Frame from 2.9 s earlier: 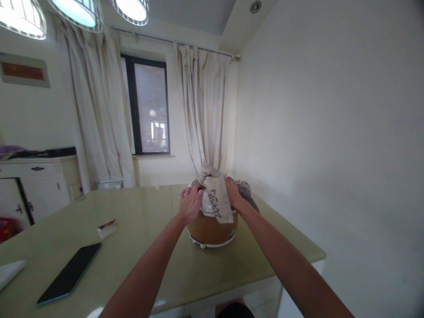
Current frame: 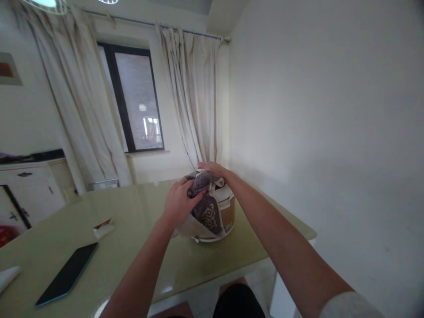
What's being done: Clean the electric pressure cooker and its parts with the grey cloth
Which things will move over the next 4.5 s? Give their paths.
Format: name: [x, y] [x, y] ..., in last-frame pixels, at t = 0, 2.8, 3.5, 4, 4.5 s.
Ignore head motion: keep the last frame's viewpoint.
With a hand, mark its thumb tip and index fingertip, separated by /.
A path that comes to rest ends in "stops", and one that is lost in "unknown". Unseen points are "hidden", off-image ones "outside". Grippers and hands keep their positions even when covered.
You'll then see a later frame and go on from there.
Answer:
grey patterned cloth: [203, 207] [217, 220] [214, 215] [201, 204] [209, 206]
left hand: [202, 189]/[197, 187] [225, 216]/[224, 204] [217, 214]/[225, 209] [200, 185]/[199, 178] [219, 198]/[221, 187]

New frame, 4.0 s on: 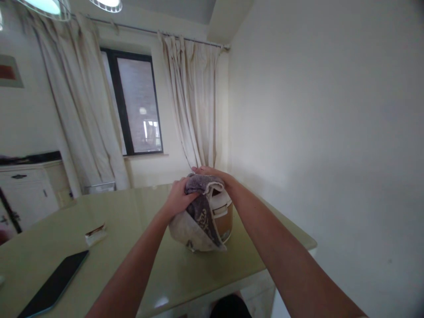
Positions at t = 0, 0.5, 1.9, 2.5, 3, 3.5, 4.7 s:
grey patterned cloth: [198, 211] [206, 213] [199, 203] [213, 216] [204, 217] [184, 195] [221, 230]
left hand: [197, 191]/[197, 183] [217, 205]/[219, 193] [196, 189]/[196, 183] [220, 203]/[223, 195] [199, 214]/[202, 198] [177, 188]/[178, 185] [239, 224]/[245, 216]
right hand: [191, 170]/[195, 177] [191, 168]/[195, 177] [197, 160]/[194, 180] unknown

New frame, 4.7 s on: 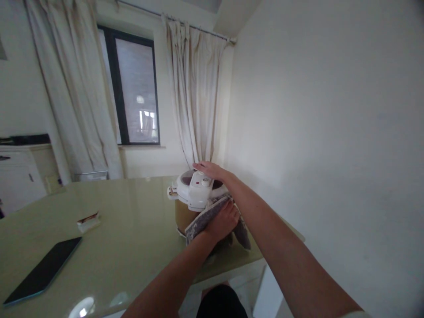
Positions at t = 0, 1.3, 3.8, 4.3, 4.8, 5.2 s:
grey patterned cloth: [217, 223] [205, 243] [186, 185] [208, 185] [206, 188] [217, 208]
left hand: [235, 217]/[241, 210] [220, 236]/[216, 222] [190, 178]/[188, 171] [206, 181]/[204, 173] [217, 186]/[217, 181] [233, 217]/[236, 206]

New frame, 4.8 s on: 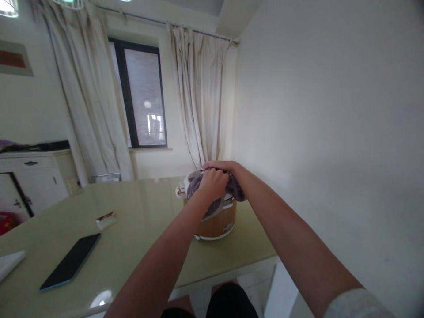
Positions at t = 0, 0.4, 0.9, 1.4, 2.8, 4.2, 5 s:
grey patterned cloth: [213, 188] [224, 208] [226, 215] [229, 216] [217, 241] [219, 247] [230, 241]
left hand: [224, 186]/[224, 181] [241, 216]/[244, 205] [227, 215]/[232, 206] [229, 213]/[232, 206] [211, 233]/[217, 229] [210, 242]/[212, 229] unknown
right hand: [199, 165]/[202, 170] [201, 171]/[202, 170] stops

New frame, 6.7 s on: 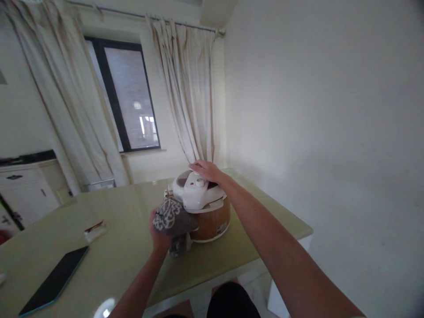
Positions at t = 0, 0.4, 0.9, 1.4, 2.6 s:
grey patterned cloth: [174, 223] [185, 184] [192, 190] [209, 180] [174, 188]
left hand: [174, 217]/[168, 211] [183, 179]/[185, 169] [200, 177]/[198, 178] [217, 183]/[211, 177] [178, 177]/[178, 177]
right hand: [188, 166]/[191, 169] [193, 172]/[190, 166] [194, 171]/[189, 162] [193, 161]/[199, 169] [194, 156]/[194, 167]

